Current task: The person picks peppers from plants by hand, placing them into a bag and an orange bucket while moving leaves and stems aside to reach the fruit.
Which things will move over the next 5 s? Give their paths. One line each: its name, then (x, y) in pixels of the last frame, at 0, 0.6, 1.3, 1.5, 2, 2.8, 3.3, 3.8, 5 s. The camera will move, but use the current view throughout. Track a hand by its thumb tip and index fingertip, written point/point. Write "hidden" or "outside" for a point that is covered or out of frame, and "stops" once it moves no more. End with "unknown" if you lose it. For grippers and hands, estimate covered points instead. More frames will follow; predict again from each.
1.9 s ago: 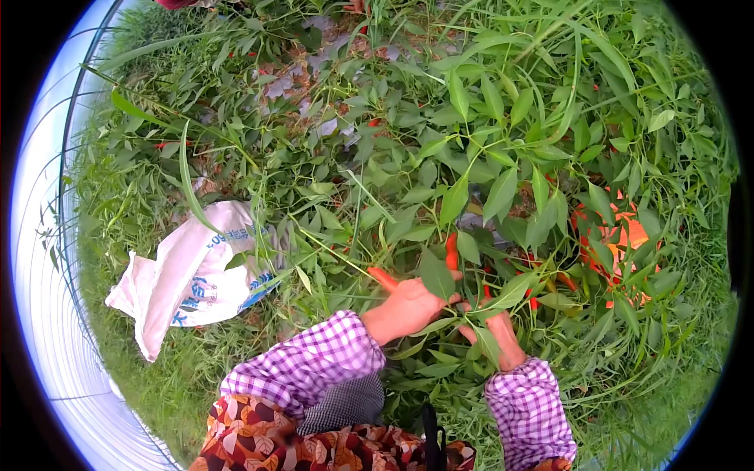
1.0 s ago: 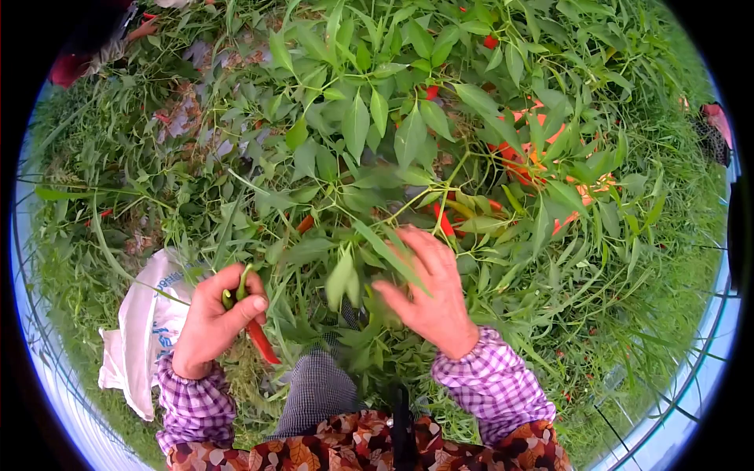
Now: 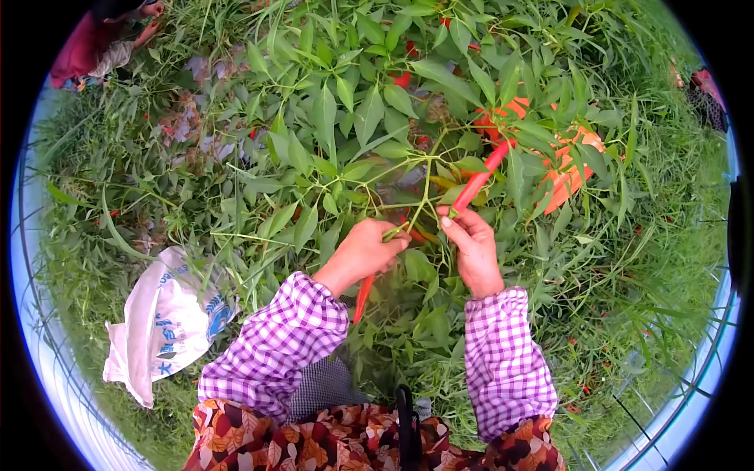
bunch of red chili peppers: (366, 290) (408, 335) (607, 253) hidden hidden hidden hidden hidden hidden
long red chili pepper: (478, 180) (420, 330) (621, 244) hidden hidden hidden hidden hidden hidden
long curved red chili pepper: hidden hidden hidden hidden hidden (417, 233) (417, 233) hidden (399, 294)
left hand: (405, 245)/(405, 243) (437, 330)/(444, 312) (409, 321)/(414, 298) (394, 312)/(397, 298) (400, 291)/(417, 279) (298, 254)/(311, 245) (377, 271)/(391, 250) (409, 268)/(422, 256) (425, 310)/(438, 305)
right hand: (442, 225)/(443, 209) (419, 352)/(426, 312) (619, 243)/(611, 240) (622, 218)/(623, 213) (441, 339)/(443, 323) (424, 299)/(425, 294) (432, 262)/(430, 254) (426, 271)/(425, 265) (449, 371)/(454, 360)

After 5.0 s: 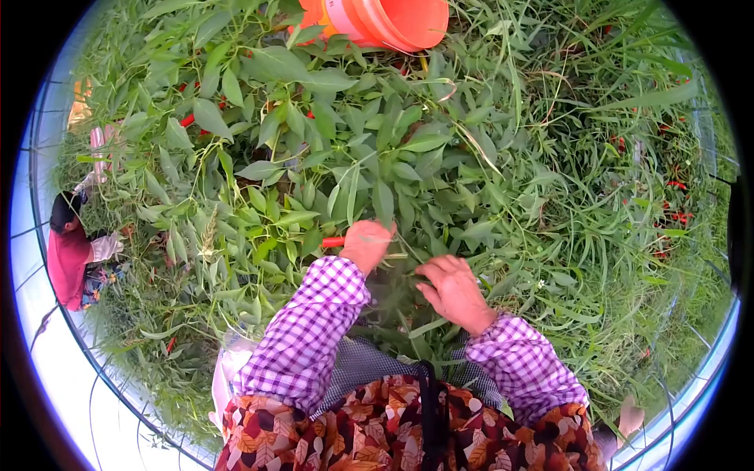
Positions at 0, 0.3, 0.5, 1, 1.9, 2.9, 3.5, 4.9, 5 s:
long curved red chili pepper: (336, 243) (302, 260) (294, 265) (251, 278) (165, 279) (199, 289) (306, 169) (336, 178) (339, 182)
left hand: (374, 237)/(388, 222) (338, 265)/(342, 261) (332, 270)/(342, 261) (297, 296)/(306, 288) (215, 293)/(221, 290) (270, 325)/(268, 322) (374, 180)/(391, 168) (393, 201)/(395, 197) (396, 200)/(397, 198)
right hand: (424, 287)/(422, 271) (472, 294)/(478, 276) (492, 303)/(493, 295) (499, 278)/(502, 264) (511, 244)/(506, 239) (403, 296)/(399, 283) (445, 238)/(429, 230) (463, 188)/(467, 185) (447, 196)/(453, 195)

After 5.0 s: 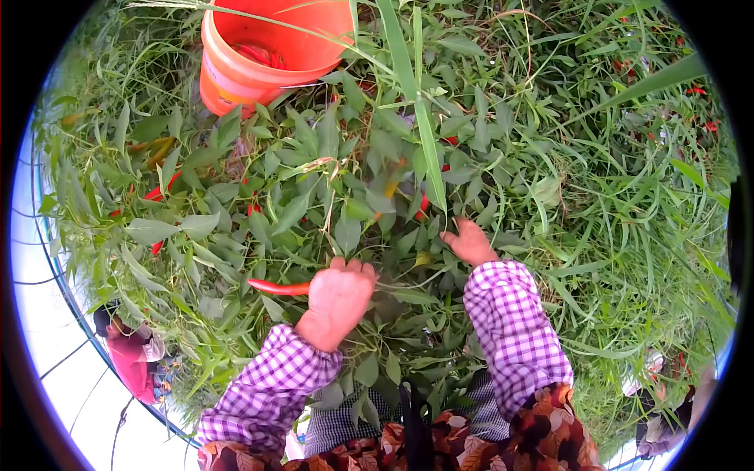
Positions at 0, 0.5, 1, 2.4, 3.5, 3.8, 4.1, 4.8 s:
long curved red chili pepper: (283, 288) (332, 297) hidden (323, 292) (337, 288) (367, 304) (350, 313) (337, 319)
pair of red chili peppers: (422, 207) (422, 207) (422, 207) (422, 207) (521, 279) (539, 287) (542, 302) (521, 312)
left hand: (356, 284)/(357, 281) (388, 291)/(390, 273) (410, 267)/(418, 241) (408, 284)/(415, 271) (416, 291)/(437, 260) (448, 321)/(458, 302) (419, 326)/(425, 312) (406, 329)/(409, 316)
right hand: (440, 234)/(451, 225) (443, 265)/(450, 250) (446, 266)/(447, 247) (468, 280)/(472, 278) (474, 312)/(465, 297) (480, 325)/(477, 314) (523, 352)/(532, 346) (518, 275)/(518, 278)

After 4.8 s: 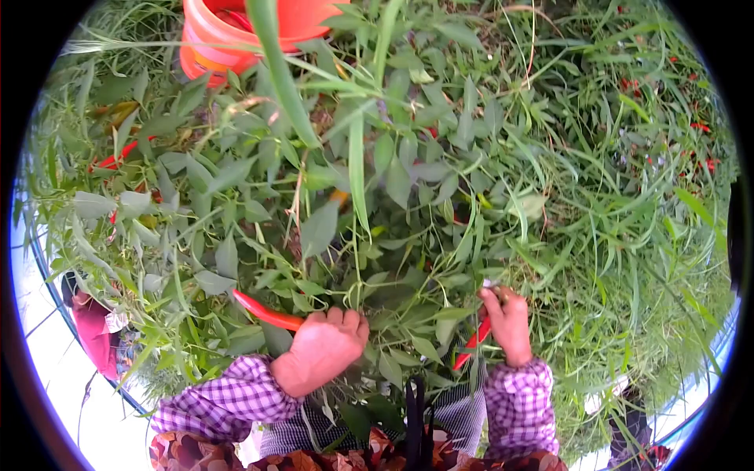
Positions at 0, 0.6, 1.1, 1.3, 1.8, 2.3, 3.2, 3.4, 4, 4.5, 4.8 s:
long curved red chili pepper: (270, 316) (287, 309) (266, 310) (262, 310) (254, 314) (238, 312) (242, 317) (240, 315) (220, 308) (228, 316) (234, 312)
pair of red chili peppers: (475, 340) outside hidden hidden hidden hidden hidden hidden hidden hidden hidden
left hand: (346, 337)/(350, 322) (347, 334)/(348, 327) (342, 335)/(346, 329) (338, 329)/(341, 324) (331, 330)/(336, 324) (317, 327)/(330, 311) (319, 329)/(332, 311) (315, 329)/(329, 310) (300, 326)/(314, 307) (306, 326)/(320, 309) (308, 325)/(324, 309)
right hand: (483, 291)/(484, 293) outside (449, 312)/(452, 303) (474, 341)/(483, 336) (441, 299)/(440, 295) (484, 345)/(493, 338) (474, 314)/(479, 305) (458, 298)/(460, 291) (417, 315)/(420, 301) (431, 329)/(423, 312) (418, 348)/(410, 337)

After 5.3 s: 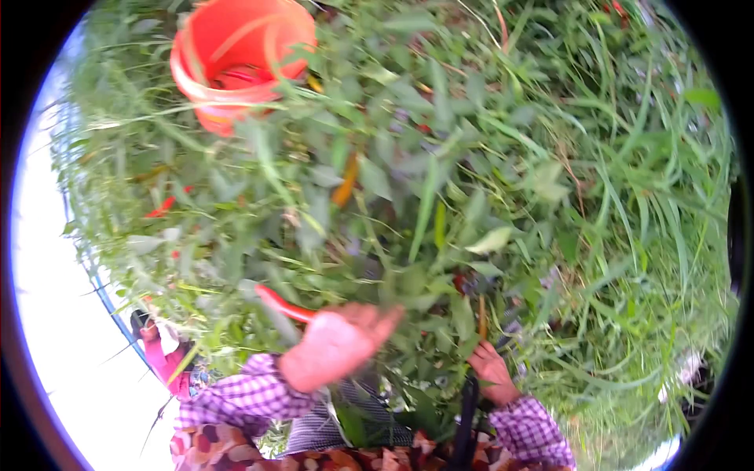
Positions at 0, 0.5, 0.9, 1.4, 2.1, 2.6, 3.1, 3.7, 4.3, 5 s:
handful of plump red peppers: hidden hidden hidden (470, 298) (470, 298) (470, 298) (470, 298) (470, 298) (470, 298) (453, 288)
right hand: (472, 371)/(463, 353) (464, 363)/(460, 346) (473, 363)/(466, 342) (475, 381)/(467, 360) (479, 390)/(474, 377) (473, 394)/(470, 384) (513, 354)/(516, 337) (490, 336)/(493, 328) (423, 338)/(419, 328) (439, 334)/(441, 327)

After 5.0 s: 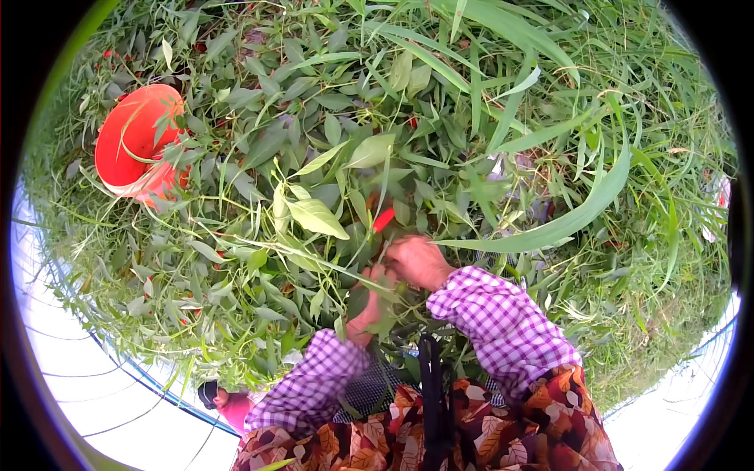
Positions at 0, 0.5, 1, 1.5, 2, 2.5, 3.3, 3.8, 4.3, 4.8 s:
handful of plump red peppers: (384, 219) (387, 201) (388, 201) hidden hidden hidden (399, 323) (592, 172) (486, 223) (447, 197)
left hand: (393, 289)/(386, 268) (388, 254)/(386, 250) (372, 263)/(379, 262) (380, 272)/(373, 257) (378, 244)/(377, 236) (373, 306)/(374, 276) (406, 311)/(386, 267) (472, 256)/(454, 212) (448, 245)/(445, 228) (418, 239)/(409, 223)
right hand: (394, 269)/(393, 261) (396, 247)/(397, 238) (418, 171)/(426, 167) (375, 226)/(371, 216) (325, 138)/(319, 126) (418, 241)/(433, 225) outside (566, 136)/(575, 115) (568, 173)/(574, 165) (463, 180)/(466, 173)

